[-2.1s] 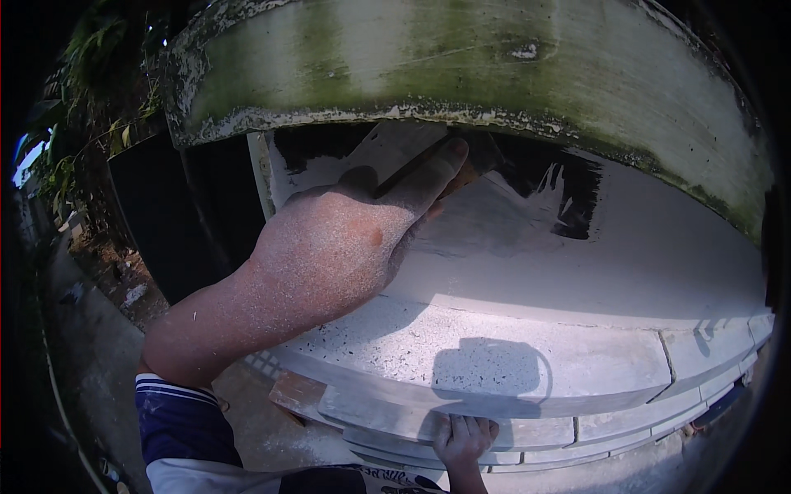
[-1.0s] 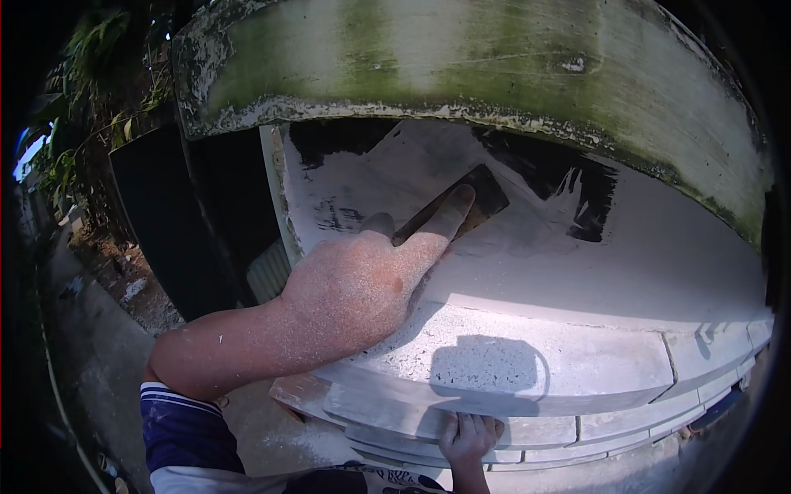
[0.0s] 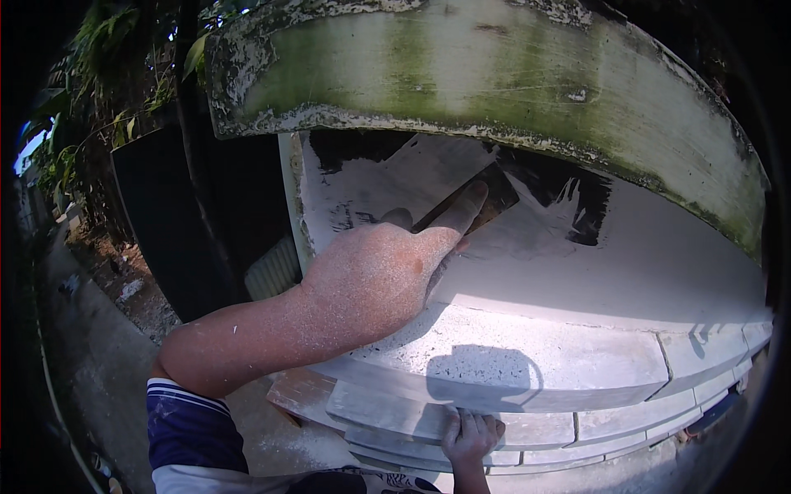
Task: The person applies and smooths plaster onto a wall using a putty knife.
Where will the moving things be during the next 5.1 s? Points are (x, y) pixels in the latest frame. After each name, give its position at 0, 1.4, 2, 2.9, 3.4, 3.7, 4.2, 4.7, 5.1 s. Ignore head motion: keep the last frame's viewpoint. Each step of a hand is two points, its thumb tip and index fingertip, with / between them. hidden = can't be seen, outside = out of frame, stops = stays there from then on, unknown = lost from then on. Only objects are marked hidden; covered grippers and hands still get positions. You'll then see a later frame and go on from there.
rusty metal putty knife: (476, 203) (480, 189) (474, 226) (486, 175) (474, 180) (471, 166) (463, 198) (468, 187) (472, 184)
left hand: (437, 261)/(446, 217) (447, 250)/(441, 218) (432, 286)/(436, 253) (454, 234)/(462, 157) (441, 241)/(448, 174) (437, 223)/(461, 156) (428, 263)/(443, 195) (437, 250)/(438, 188) (433, 246)/(441, 181)

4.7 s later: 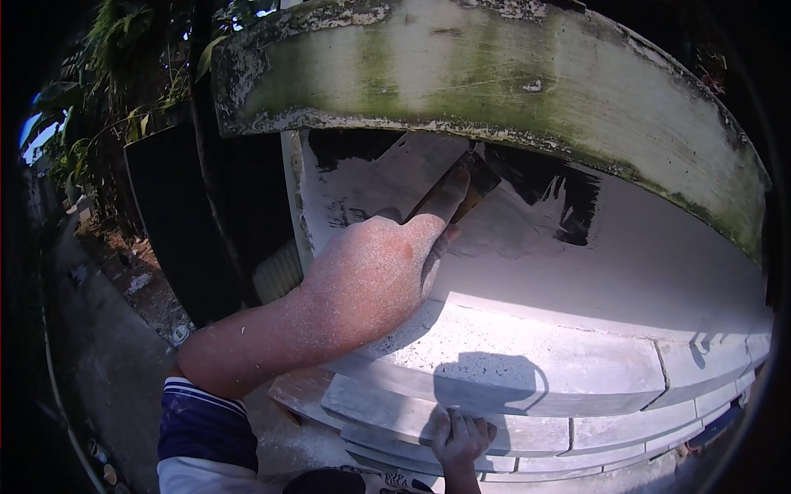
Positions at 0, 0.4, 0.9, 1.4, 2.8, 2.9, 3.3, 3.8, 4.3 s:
rusty metal putty knife: (462, 189) (467, 185) (456, 194) (476, 174) (448, 179) (441, 192) (421, 187) (440, 160) (456, 166)
left hand: (431, 249)/(434, 189) (428, 246)/(436, 182) (426, 254)/(435, 191) (451, 237)/(432, 221) (436, 236)/(421, 187) (429, 239)/(413, 195) (388, 235)/(405, 185) (397, 204)/(429, 154) (404, 201)/(448, 155)

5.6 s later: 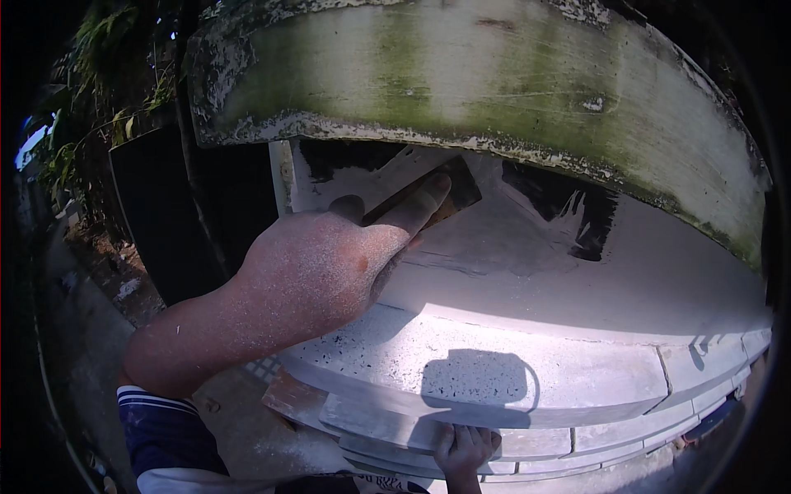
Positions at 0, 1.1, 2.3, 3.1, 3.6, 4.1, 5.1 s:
rusty metal putty knife: (440, 195) (448, 181) (468, 205) (462, 212) (486, 215) (472, 221) (518, 211)
left hand: (378, 257)/(401, 208) (392, 231)/(421, 176) (399, 255)/(450, 199) (385, 247)/(448, 206) (408, 271)/(445, 218) (406, 268)/(447, 217) (440, 261)/(466, 216)

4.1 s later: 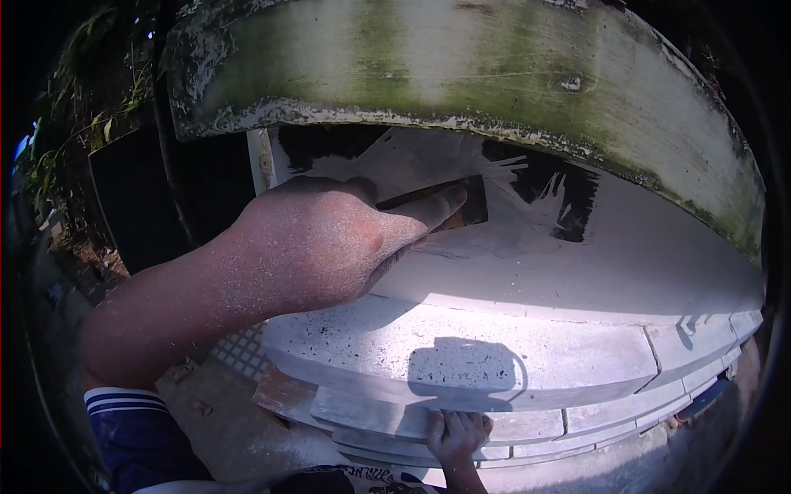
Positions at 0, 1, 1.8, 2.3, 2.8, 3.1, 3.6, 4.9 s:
rusty metal putty knife: (450, 205) (495, 194) (468, 199) (432, 220) (431, 222) (468, 211) (467, 210) (373, 263)
left hand: (386, 255)/(425, 202) (419, 246)/(444, 201) (404, 241)/(442, 198) (369, 275)/(381, 240) (376, 274)/(392, 235) (396, 271)/(416, 237) (409, 263)/(456, 205) (323, 320)/(356, 258)

